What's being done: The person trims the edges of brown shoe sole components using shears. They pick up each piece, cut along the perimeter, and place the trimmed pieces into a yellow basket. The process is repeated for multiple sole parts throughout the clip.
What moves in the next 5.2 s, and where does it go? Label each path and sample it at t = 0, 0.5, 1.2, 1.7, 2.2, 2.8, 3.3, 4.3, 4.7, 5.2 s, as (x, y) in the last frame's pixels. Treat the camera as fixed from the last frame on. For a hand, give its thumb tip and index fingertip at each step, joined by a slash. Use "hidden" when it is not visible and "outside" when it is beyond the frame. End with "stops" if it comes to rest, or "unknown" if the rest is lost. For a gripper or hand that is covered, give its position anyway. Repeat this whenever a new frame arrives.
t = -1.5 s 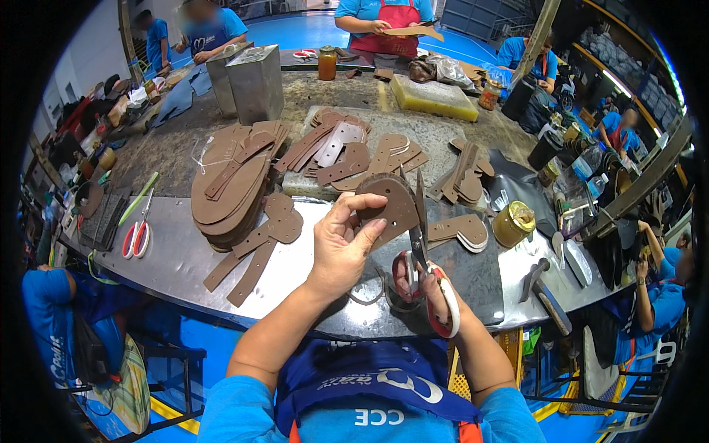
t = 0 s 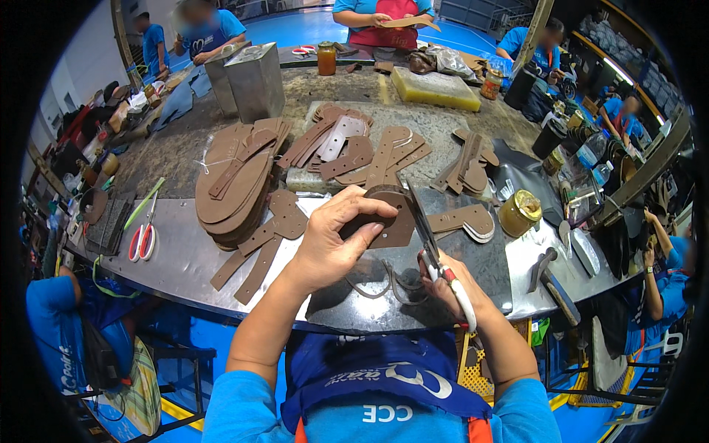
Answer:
red and white handled shears: (432, 253) (436, 272) (445, 290) (430, 253) (435, 247) (441, 262) (445, 270) (443, 273) (468, 255) (494, 260)
brown leather strap piece: (390, 218) (390, 242) (374, 249) (383, 200) (390, 210) (387, 219) (383, 229) (394, 243) (361, 208) (276, 215)
left hand: (379, 229)/(390, 213) (374, 253)/(391, 244) (360, 248)/(364, 209) (380, 196)/(360, 184) (392, 204)/(367, 194) (390, 218)/(366, 198) (388, 233)/(366, 209) (397, 249)/(379, 221) (340, 239)/(329, 239) (326, 238)/(315, 221)
right hand: (427, 281)/(427, 272) (424, 301)/(434, 272) (427, 315)/(444, 285) (430, 278)/(424, 278) (423, 268)/(427, 253) (430, 289)/(445, 276) (435, 300)/(452, 280) (439, 298)/(456, 284) (482, 259)/(460, 284) (522, 262)/(475, 278)

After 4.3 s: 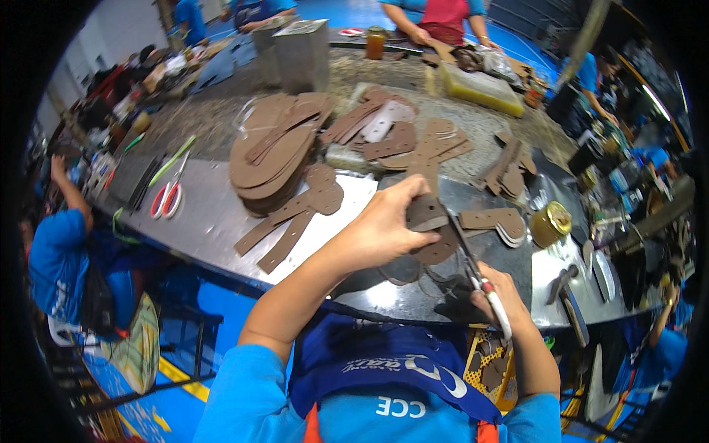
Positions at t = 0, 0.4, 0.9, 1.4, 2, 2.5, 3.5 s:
red and white handled shears: (472, 270) (498, 257) (522, 266) (532, 280) (532, 278) (530, 281) (470, 241)
brown leather strap piece: (433, 231) (401, 193) (312, 188) (310, 195) stops
small stack of brown leather strap pieces: (497, 224) (497, 224) (497, 224) (506, 226) (497, 230) (442, 232) (405, 262)
left hand: (435, 238)/(422, 207) (377, 220)/(364, 219) (360, 218)/(351, 200) (503, 232)/(501, 205) (492, 246)/(492, 206) (455, 242)/(444, 188) (409, 167)/(412, 157)
right hand: (464, 294)/(482, 283) (512, 262)/(485, 285) (547, 272)/(500, 281) (551, 288)/(510, 279) (547, 286)/(508, 279) (546, 286)/(509, 281) (469, 241)/(451, 252)

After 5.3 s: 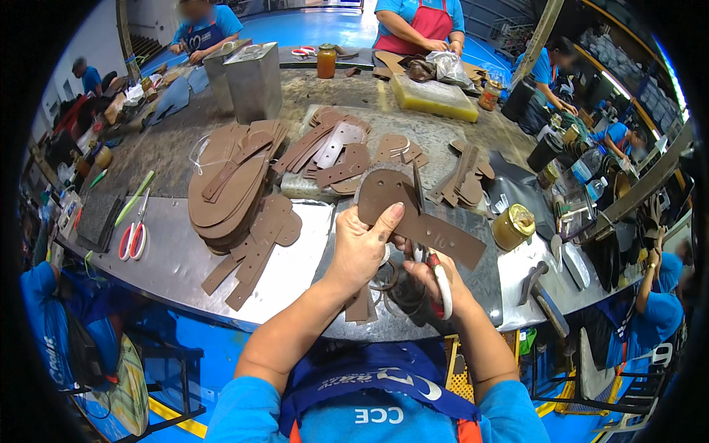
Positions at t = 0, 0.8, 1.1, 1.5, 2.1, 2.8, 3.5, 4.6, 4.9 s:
red and white handled shears: (428, 250) (433, 234) (437, 257) (436, 265) (437, 269) (436, 267) (436, 276) (429, 285) (431, 290)
brown leather strap piece: (403, 215) (406, 229) (399, 233) (386, 238) (369, 225) (387, 238) (387, 240) (382, 248) (381, 250)
left hand: (399, 204)/(404, 212) (405, 219)/(405, 226) (403, 226)/(400, 231) (393, 234)/(387, 239) (378, 206)/(382, 200) (397, 232)/(400, 228) (394, 241)/(392, 239) (389, 257)/(384, 252) (385, 258)/(379, 253)
right hand: (408, 267)/(404, 246) (413, 270)/(412, 254) (419, 277)/(423, 267) (426, 290)/(434, 280) (426, 287)/(436, 285) (419, 291)/(432, 279) (420, 296)/(434, 279) (418, 311)/(427, 301) (420, 313)/(421, 304)

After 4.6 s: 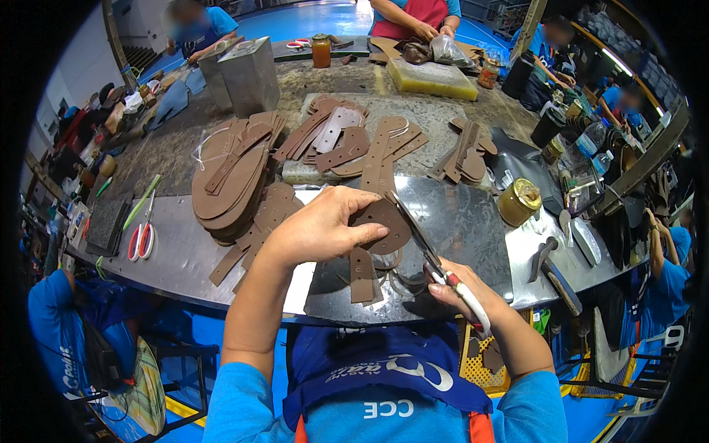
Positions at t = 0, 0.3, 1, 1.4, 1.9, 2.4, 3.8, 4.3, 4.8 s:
red and white handled shears: (434, 262) (436, 268) (425, 266) (429, 259) (450, 244) (455, 245) (431, 251) (435, 249) (438, 245)
brown leather strap piece: (381, 225) (379, 228) (356, 239) (336, 229) (266, 224) stops
left hand: (389, 234)/(384, 229) (385, 235)/(379, 231) (382, 244)/(377, 239) (347, 230)/(345, 225) (373, 244)/(359, 208) (373, 253)/(361, 207) (396, 190)/(391, 172) (400, 189)/(394, 170) (394, 182)/(397, 175)
right hand: (424, 290)/(433, 280) (426, 291)/(427, 283) (433, 285)/(425, 301) (440, 271)/(429, 295) (468, 243)/(437, 272) (470, 247)/(441, 276) (430, 270)/(414, 263) (427, 267)/(426, 265) (426, 263)/(428, 258)

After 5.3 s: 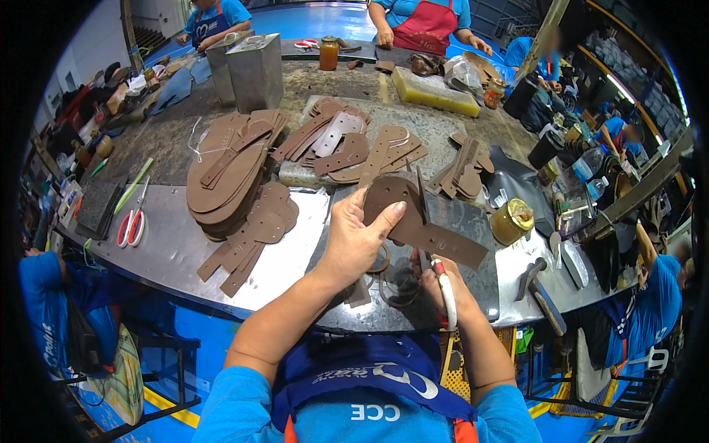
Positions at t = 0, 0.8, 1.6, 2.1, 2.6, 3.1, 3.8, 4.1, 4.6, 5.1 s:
red and white handled shears: (430, 260) (437, 248) (429, 270) (424, 253) (426, 259) (426, 264) (424, 277) (424, 280) (416, 287) (442, 256)
brown leather strap piece: (408, 220) (403, 229) (365, 237) (370, 225) (373, 228) (375, 237) (365, 240) (357, 241) (348, 242) (280, 218)
left hand: (403, 206)/(404, 195) (405, 213)/(406, 201) (376, 231)/(377, 217) (382, 208)/(385, 201) (384, 223)/(389, 215) (388, 235)/(388, 230) (375, 245)/(371, 242) (368, 247)/(363, 244) (361, 250)/(357, 243) (290, 233)/(280, 197)
right hand: (417, 273)/(414, 261) (419, 278)/(423, 264) (420, 294)/(432, 288) (410, 277)/(419, 270) (414, 284)/(419, 271) (414, 289)/(416, 275) (418, 304)/(427, 289) (417, 304)/(427, 295) (419, 301)/(423, 312) (470, 250)/(431, 286)

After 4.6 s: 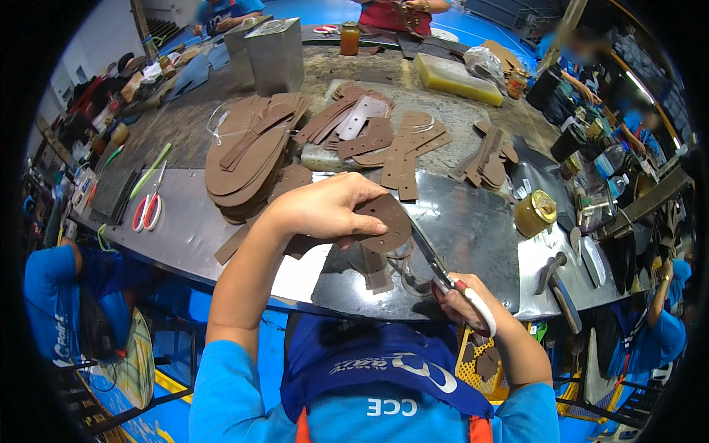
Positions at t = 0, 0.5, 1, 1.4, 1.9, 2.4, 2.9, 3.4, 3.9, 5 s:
red and white handled shears: (440, 275) (466, 244) (471, 247) (471, 246) (465, 252) (462, 248) (460, 242) (439, 245) (442, 247) (449, 253)
brown leather strap piece: (377, 226) (302, 200) (283, 219) stops
brown leather strap piece: hidden hidden (382, 223) (388, 236) (374, 232) (361, 219) (362, 190) (395, 210) (401, 207) (405, 217)
left hand: (388, 235)/(383, 228) (312, 216)/(302, 180) (380, 244)/(375, 214) (368, 256)/(375, 239) (362, 251)/(365, 235) (340, 229)/(345, 215) (361, 185)/(366, 176) (390, 210)/(393, 200) (394, 206)/(395, 198) (401, 217)/(399, 214)
right hand: (443, 290)/(445, 301) (494, 240)/(453, 275) (499, 245)/(456, 275) (496, 243)/(456, 275) (488, 254)/(444, 281) (480, 259)/(439, 281) (454, 265)/(448, 261) (446, 278)/(420, 254) (438, 270)/(430, 262) (449, 277)/(437, 265)

